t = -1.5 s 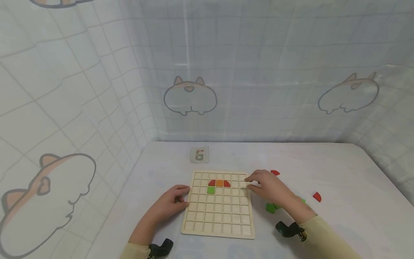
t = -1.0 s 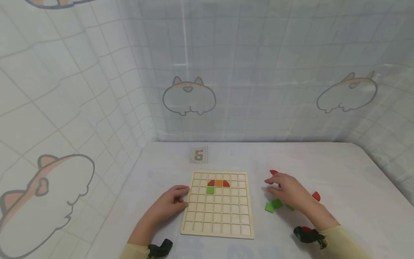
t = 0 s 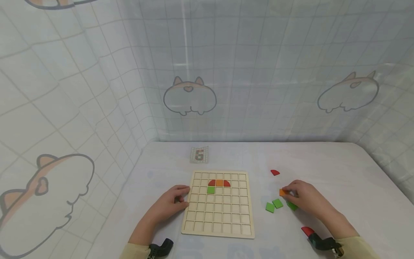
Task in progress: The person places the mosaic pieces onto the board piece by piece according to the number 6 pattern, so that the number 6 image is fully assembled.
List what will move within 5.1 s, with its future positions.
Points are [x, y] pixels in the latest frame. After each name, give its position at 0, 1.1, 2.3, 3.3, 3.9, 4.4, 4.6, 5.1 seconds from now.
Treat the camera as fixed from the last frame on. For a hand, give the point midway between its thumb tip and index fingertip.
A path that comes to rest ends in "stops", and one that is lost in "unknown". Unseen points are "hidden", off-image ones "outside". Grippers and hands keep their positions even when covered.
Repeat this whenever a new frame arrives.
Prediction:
orange square tile: [283, 192] [281, 191] [230, 190] [209, 197] stops
right hand: [275, 198] [274, 196] [224, 194] [203, 202] [202, 204] [208, 201] [213, 201] [232, 201]

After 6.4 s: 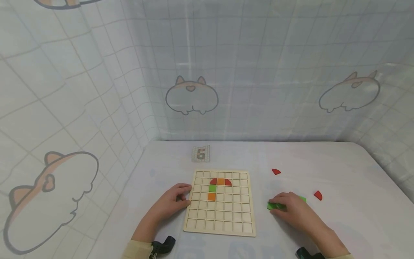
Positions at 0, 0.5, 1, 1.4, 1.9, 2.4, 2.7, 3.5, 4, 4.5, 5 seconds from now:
green square tile: [272, 206] [269, 205] [259, 199] [247, 198] [234, 194] [223, 196] [221, 196] stops
right hand: [262, 211] [260, 209] [251, 204] [239, 201] [226, 198] [213, 200] [211, 200] [210, 201] [217, 199] [226, 199] [240, 200]

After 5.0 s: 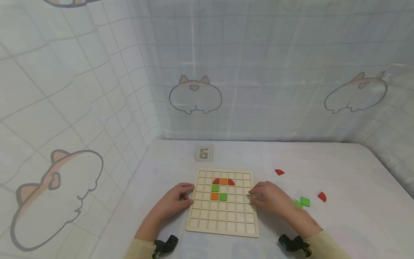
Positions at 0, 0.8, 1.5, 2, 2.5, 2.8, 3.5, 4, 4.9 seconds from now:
red quarter-circle tile: [322, 196] [322, 195] [322, 194] [322, 194] [320, 194] [312, 192] [288, 191] [267, 190] [234, 194]
right hand: [243, 200] [288, 197] [314, 197] [315, 199] [312, 199] [304, 197] [279, 196] [258, 194] [224, 200]

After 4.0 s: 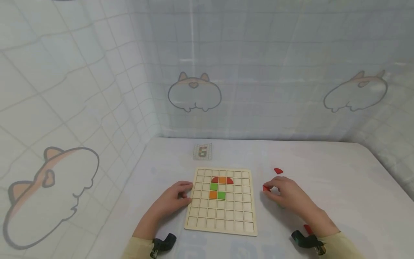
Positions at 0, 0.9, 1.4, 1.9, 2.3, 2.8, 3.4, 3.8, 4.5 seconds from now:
red quarter-circle tile: [266, 189] [233, 193] [230, 195] stops
right hand: [257, 193] [222, 199] [219, 200] [219, 200] [218, 199] [222, 199] [243, 200] [254, 205] [270, 205]

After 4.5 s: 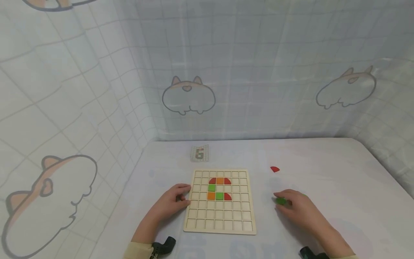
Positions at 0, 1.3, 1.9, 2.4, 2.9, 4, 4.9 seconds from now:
green square tile: [280, 201] [278, 203] [275, 203] [267, 202] [261, 202] [234, 204] [228, 205]
right hand: [267, 204] [270, 209] [269, 207] [262, 207] [253, 207] [227, 209] [220, 209]

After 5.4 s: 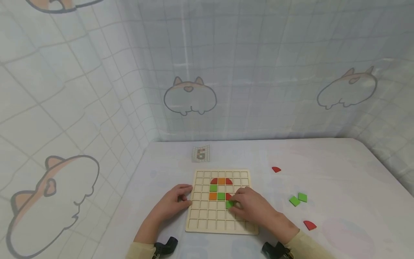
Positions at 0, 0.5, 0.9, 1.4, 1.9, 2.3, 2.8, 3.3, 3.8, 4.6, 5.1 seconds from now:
red quarter-circle tile: [310, 225] [310, 225] [310, 225] [310, 225] [310, 225] [310, 225] [309, 225] [306, 226] [302, 227] [294, 225] [271, 216]
right hand: [222, 209] [227, 208] [237, 207] [256, 209] [272, 214] [290, 222] [298, 230] [294, 229] [292, 233] [283, 231] [263, 221]

